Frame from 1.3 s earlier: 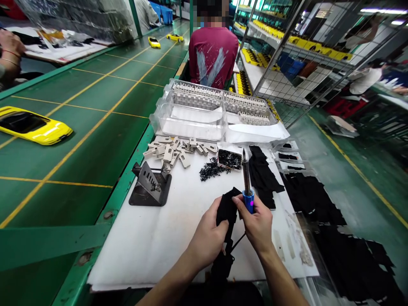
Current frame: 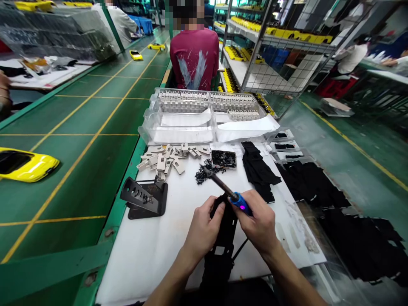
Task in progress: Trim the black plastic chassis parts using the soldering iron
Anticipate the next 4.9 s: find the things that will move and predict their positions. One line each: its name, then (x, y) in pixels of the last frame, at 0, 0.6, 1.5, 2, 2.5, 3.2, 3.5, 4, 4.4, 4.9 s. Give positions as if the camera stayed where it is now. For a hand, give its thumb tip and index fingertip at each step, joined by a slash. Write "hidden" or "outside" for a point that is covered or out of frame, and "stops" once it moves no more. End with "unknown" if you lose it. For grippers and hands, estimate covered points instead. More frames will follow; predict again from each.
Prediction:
blue-handled soldering iron: (233, 196) (250, 193) (229, 203) (229, 205) (236, 171) (235, 152) (247, 150) (234, 177) (236, 173) (233, 181)
black plastic chassis: (221, 240) (209, 235) (178, 241) (177, 243) (207, 237) (202, 236) (204, 234) (209, 234) (212, 242) (213, 245)
left hand: (226, 203)/(227, 210) (206, 198)/(209, 210) (197, 215)/(194, 235) (193, 217)/(196, 237) (203, 198)/(203, 216) (201, 204)/(193, 217) (203, 203)/(196, 216) (213, 200)/(208, 210) (215, 209)/(206, 222) (218, 210)/(207, 226)
right hand: (237, 201)/(234, 202) (246, 199)/(251, 209) (232, 203)/(241, 212) (233, 204)/(243, 214) (233, 176)/(234, 186) (228, 160)/(230, 162) (229, 160)/(235, 160) (218, 189)/(220, 189) (218, 193)/(229, 188) (222, 206)/(234, 204)

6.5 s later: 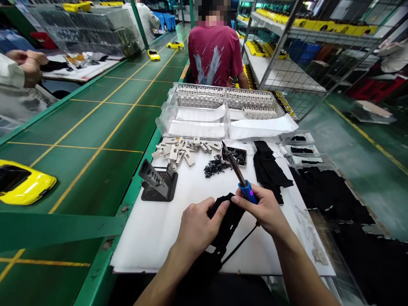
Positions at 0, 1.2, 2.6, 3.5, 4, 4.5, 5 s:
blue-handled soldering iron: (243, 184) (227, 190) (227, 193) (226, 192) (192, 154) (223, 168) (236, 179)
black plastic chassis: (220, 236) (178, 226) (175, 231) (170, 231) (190, 232) (197, 220) (218, 214)
beige plastic insert: hidden hidden hidden hidden hidden (203, 177) (224, 183)
left hand: (226, 203)/(211, 219) (197, 215)/(190, 220) (194, 216)/(188, 226) (189, 216)/(185, 227) (189, 199)/(194, 197) (191, 194)/(189, 185) (210, 187)/(218, 187)
right hand: (233, 197)/(239, 201) (228, 185)/(238, 195) (228, 188)/(238, 198) (228, 186)/(238, 198) (190, 162)/(195, 162) (204, 178)/(206, 184) (225, 187)/(231, 198)

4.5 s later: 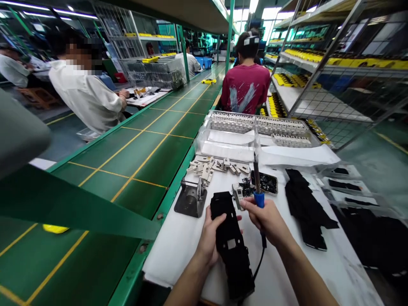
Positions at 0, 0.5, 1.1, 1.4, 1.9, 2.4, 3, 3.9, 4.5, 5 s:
blue-handled soldering iron: (258, 192) (274, 205) (280, 208) (280, 208) (276, 212) (285, 214) (292, 217) (293, 225) (331, 242) (337, 247)
black plastic chassis: (231, 241) (254, 239) (266, 242) (268, 241) (269, 245) (270, 247) (273, 246) (266, 244) (241, 244) (248, 246)
beige plastic insert: (238, 197) (261, 207) (268, 208) (268, 209) (266, 213) (266, 210) hidden hidden hidden hidden
left hand: (227, 213)/(222, 203) (247, 210)/(253, 210) (262, 213)/(261, 199) (265, 214)/(263, 199) (260, 219)/(265, 222) (257, 215)/(268, 213) (262, 213)/(259, 199) (264, 213)/(269, 220) (259, 223)/(249, 231) (265, 229)/(251, 234)
right hand: (240, 199)/(239, 205) (263, 212)/(268, 226) (272, 216)/(277, 232) (274, 216)/(279, 232) (274, 220)/(278, 233) (273, 219)/(271, 218) (275, 220)/(264, 220) (273, 231)/(273, 227) (353, 258)/(332, 242) (362, 264)/(352, 265)

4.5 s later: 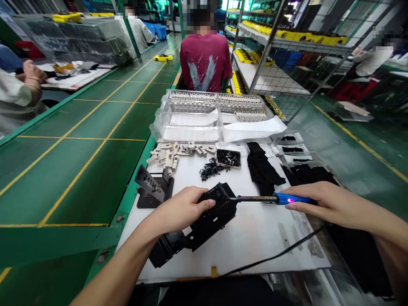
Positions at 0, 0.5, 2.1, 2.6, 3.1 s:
blue-handled soldering iron: (275, 199) (280, 202) (281, 211) (271, 214) (262, 217)
black plastic chassis: (201, 224) (209, 223) (211, 224) (204, 227) (205, 228)
left hand: (216, 200)/(210, 209) (222, 204)/(210, 213) (227, 206)/(211, 216) stops
right hand: (289, 206)/(277, 198) (294, 210)/(290, 211) (298, 221)/(310, 229) unknown

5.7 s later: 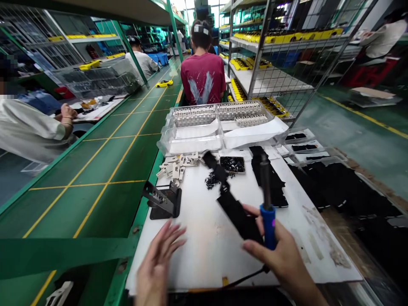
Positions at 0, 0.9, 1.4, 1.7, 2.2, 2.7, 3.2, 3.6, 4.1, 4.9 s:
blue-handled soldering iron: (268, 211) (223, 173) (235, 177) (240, 181) (230, 186) (238, 185) (236, 191) (240, 189) (246, 192) (234, 204)
black plastic chassis: (235, 206) (201, 246) (204, 238) (200, 264) (200, 282) (202, 284) (209, 243) (228, 238) (232, 241) (232, 240)
left hand: (160, 255)/(168, 222) (194, 228)/(211, 209) (207, 233)/(191, 207) (216, 271)/(188, 234) outside/(194, 293) (193, 278)/(211, 254) (210, 242)/(210, 213) (229, 236)/(220, 203) (236, 244)/(234, 215) (232, 213)/(236, 222)
right hand: (242, 236)/(246, 209) (225, 181)/(226, 181) (231, 186)/(234, 189) (235, 191)/(237, 192) (233, 197)/(234, 197) (233, 200)/(236, 199) (229, 207)/(231, 207) (233, 206)/(238, 205) (244, 205)/(245, 205) (232, 217)/(234, 218)

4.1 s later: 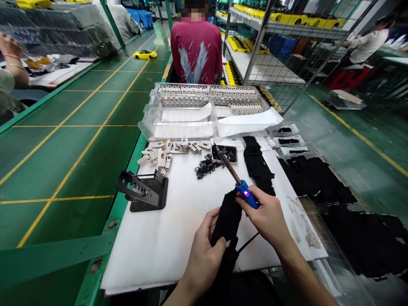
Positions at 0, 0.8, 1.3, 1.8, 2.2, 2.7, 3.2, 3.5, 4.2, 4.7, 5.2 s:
blue-handled soldering iron: (240, 184) (229, 198) (244, 187) (247, 184) (254, 191) (261, 195) (251, 195) (265, 184) (230, 199) stops
black plastic chassis: (224, 236) (225, 236) (225, 236) (233, 231) (235, 233) (235, 233) (232, 236) (224, 240) (179, 239) (179, 242) (185, 240)
left hand: (229, 239)/(227, 209) (226, 207)/(229, 216) (228, 215)/(219, 206) (233, 203)/(231, 195) (235, 200)/(234, 196) (236, 202)/(235, 198) (233, 200)/(232, 199) (222, 199)/(223, 200) (195, 210)/(192, 229) (197, 216)/(194, 236) (204, 215)/(198, 232)
right hand: (238, 198)/(238, 198) (226, 212)/(228, 212) (236, 201)/(239, 204) (240, 192)/(240, 195) (240, 195)/(240, 196) (242, 197)/(243, 198) (240, 197)/(240, 198) (249, 191)/(249, 191) (232, 200)/(244, 209) (237, 201)/(248, 211) (236, 195)/(245, 205)

